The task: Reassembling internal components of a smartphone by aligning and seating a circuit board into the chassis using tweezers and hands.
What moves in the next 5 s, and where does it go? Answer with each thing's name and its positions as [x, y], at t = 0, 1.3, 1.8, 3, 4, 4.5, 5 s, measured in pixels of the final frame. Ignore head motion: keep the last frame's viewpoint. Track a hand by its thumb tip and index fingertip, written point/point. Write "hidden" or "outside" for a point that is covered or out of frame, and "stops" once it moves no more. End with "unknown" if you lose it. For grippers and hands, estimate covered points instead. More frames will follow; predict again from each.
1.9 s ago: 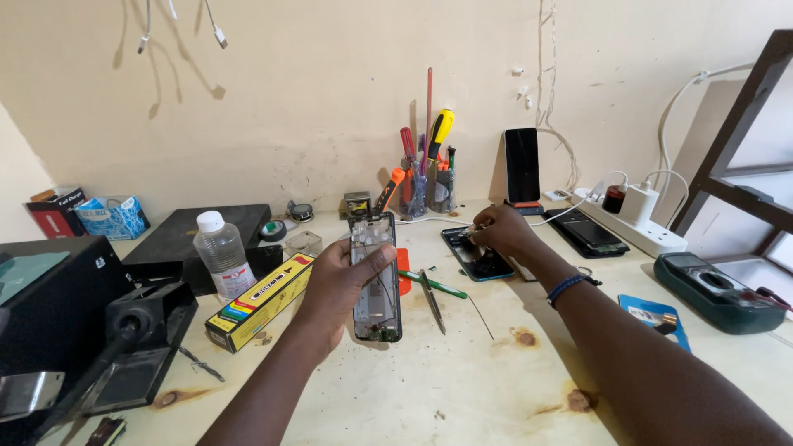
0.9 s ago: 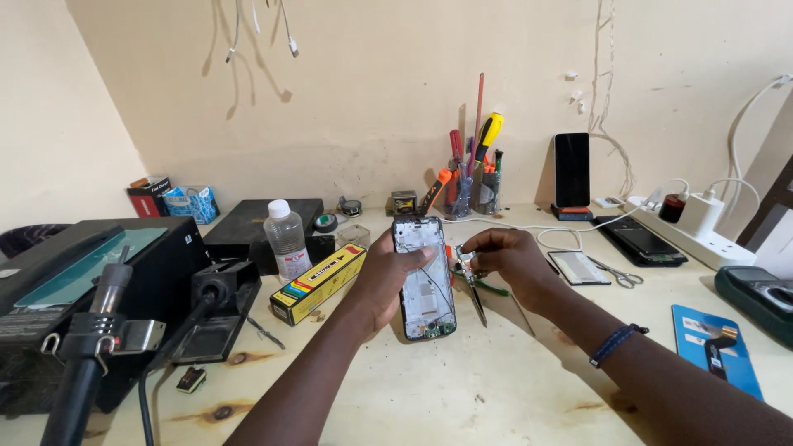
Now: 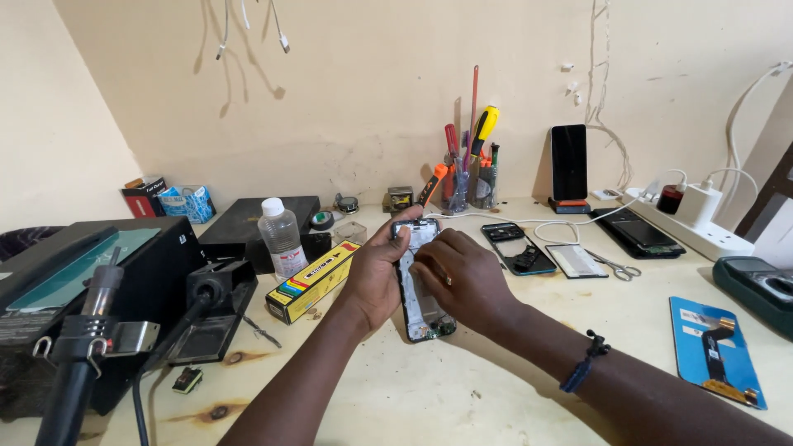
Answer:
open smartphone chassis: [421, 282] [423, 281] [426, 281] [430, 283] [432, 291] [437, 298] [441, 301]
left hand: [407, 226]/[414, 204] [378, 209]/[413, 196] [388, 205]/[412, 190] [387, 211]/[413, 204] [411, 233]/[394, 229] [442, 269]/[439, 251] [443, 266]/[442, 257]
right hand: [414, 263]/[416, 254] [449, 239]/[450, 239] [424, 248]/[418, 243] [438, 247]/[429, 231] [444, 252]/[440, 238] [445, 254]/[440, 242] [467, 258]/[456, 246]

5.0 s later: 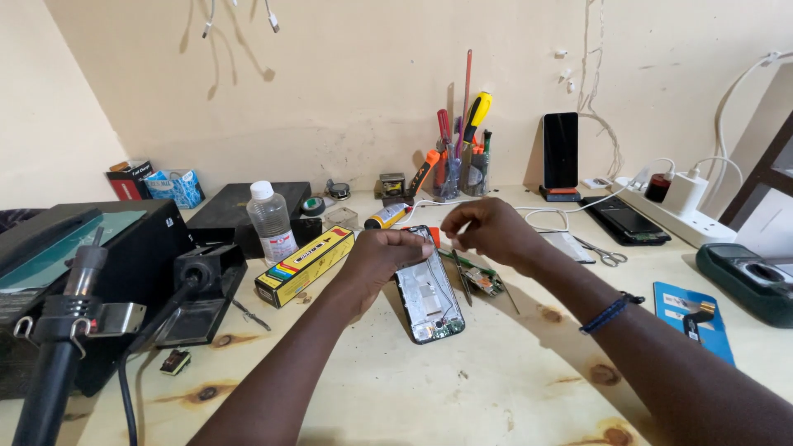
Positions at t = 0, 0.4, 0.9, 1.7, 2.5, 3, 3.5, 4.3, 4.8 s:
small green circuit board: [483, 280] [477, 278] [461, 235] [454, 251] [435, 247] [418, 243] [419, 242] [416, 232] [410, 232]
left hand: [431, 252]/[430, 243] [428, 244]/[428, 240] [430, 248]/[430, 238] [426, 242]/[429, 228] [424, 239]/[424, 228] [417, 248]/[427, 230] [416, 258]/[429, 245] [420, 235]/[425, 238] [417, 233]/[419, 226]
right hand: [455, 244]/[445, 232] [491, 291]/[470, 269] [459, 232]/[460, 206] [448, 230]/[438, 231] [448, 228]/[431, 225] [436, 238]/[435, 227] [435, 238]/[432, 234] [430, 260]/[432, 248] [425, 255]/[427, 252]

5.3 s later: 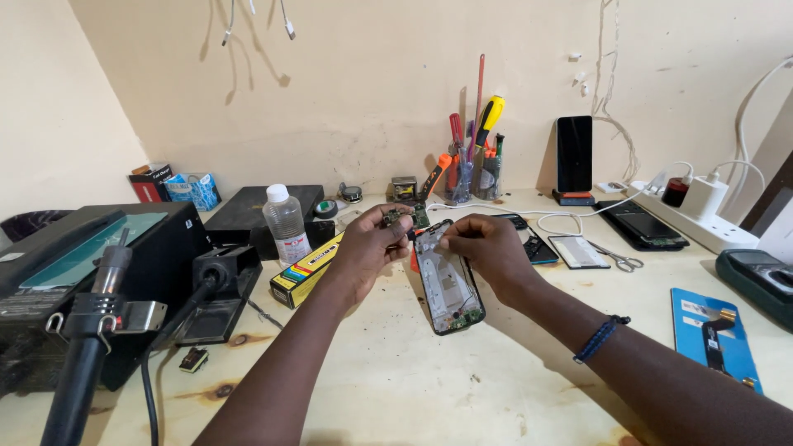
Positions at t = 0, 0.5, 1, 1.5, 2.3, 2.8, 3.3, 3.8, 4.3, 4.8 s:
open smartphone chassis: [447, 278] [452, 272] [451, 265] stops
small green circuit board: [405, 219] [423, 231] stops
left hand: [410, 220]/[410, 210] [430, 240]/[431, 224] [409, 233]/[422, 226] [411, 234]/[423, 233] [411, 231]/[424, 227] stops
right hand: [442, 248]/[442, 243] [447, 236]/[445, 228] [450, 229]/[443, 220] [445, 234]/[440, 228] [452, 229]/[446, 223] [446, 231]/[439, 229] [446, 233]/[437, 231] [442, 233]/[435, 231] [439, 235]/[435, 231] [439, 233]/[437, 224]

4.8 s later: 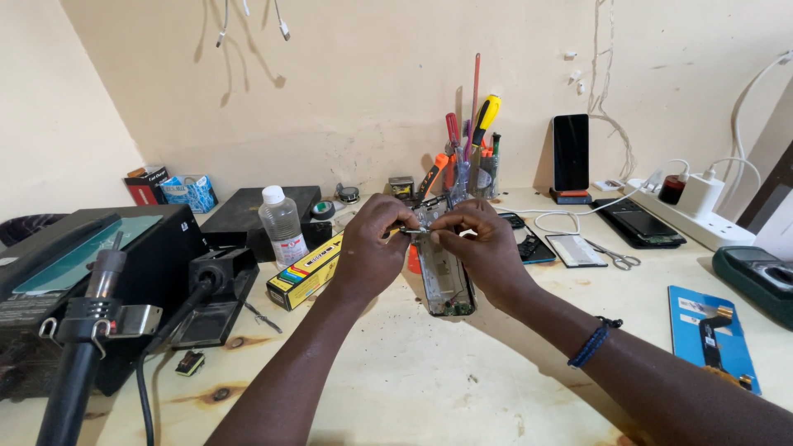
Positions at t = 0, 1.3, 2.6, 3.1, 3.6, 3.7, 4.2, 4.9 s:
left hand: [410, 230]/[415, 227] [411, 230]/[424, 223] [420, 237]/[423, 230] [418, 238]/[425, 229] [418, 237]/[423, 230] [419, 237]/[423, 230] [420, 238]/[423, 232] [424, 245]/[426, 236]

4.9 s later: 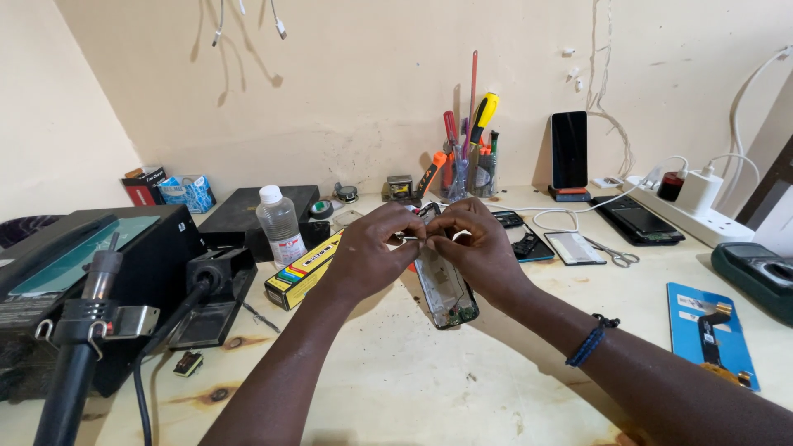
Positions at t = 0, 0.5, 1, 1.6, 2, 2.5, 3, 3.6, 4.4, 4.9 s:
small green circuit board: [410, 237] [411, 237] [411, 236] [417, 217] [417, 214] [419, 224] [420, 223] [413, 220] [424, 217] [426, 216]
left hand: [422, 243]/[424, 235] [421, 237]/[426, 233] [422, 237]/[422, 233] [416, 224]/[414, 204] [417, 212]/[416, 190] [423, 221]/[422, 197] [425, 223]/[423, 198] [398, 186]/[402, 209] [422, 223]/[421, 209] [424, 222]/[424, 204]
right hand: [430, 241]/[425, 231] [433, 240]/[427, 230] [432, 241]/[427, 229] [436, 233]/[433, 216] [439, 235]/[432, 222] [438, 238]/[432, 222] [439, 238]/[433, 222] [444, 231]/[437, 214] [444, 220]/[438, 209] [444, 220]/[439, 215]

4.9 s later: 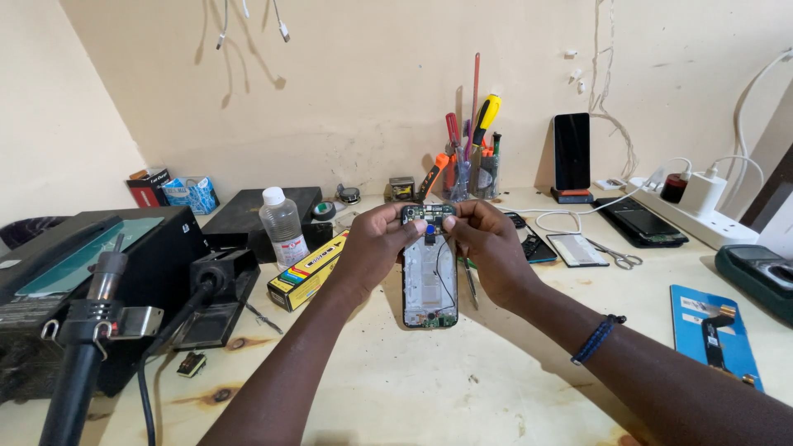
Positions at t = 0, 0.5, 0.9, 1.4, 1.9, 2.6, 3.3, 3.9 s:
left hand: [426, 224]/[425, 206] [422, 228]/[425, 205] [422, 231]/[424, 208] [413, 214]/[424, 210] [408, 215]/[420, 221] [409, 212]/[415, 209] [420, 228]/[420, 207] [423, 228]/[424, 206]

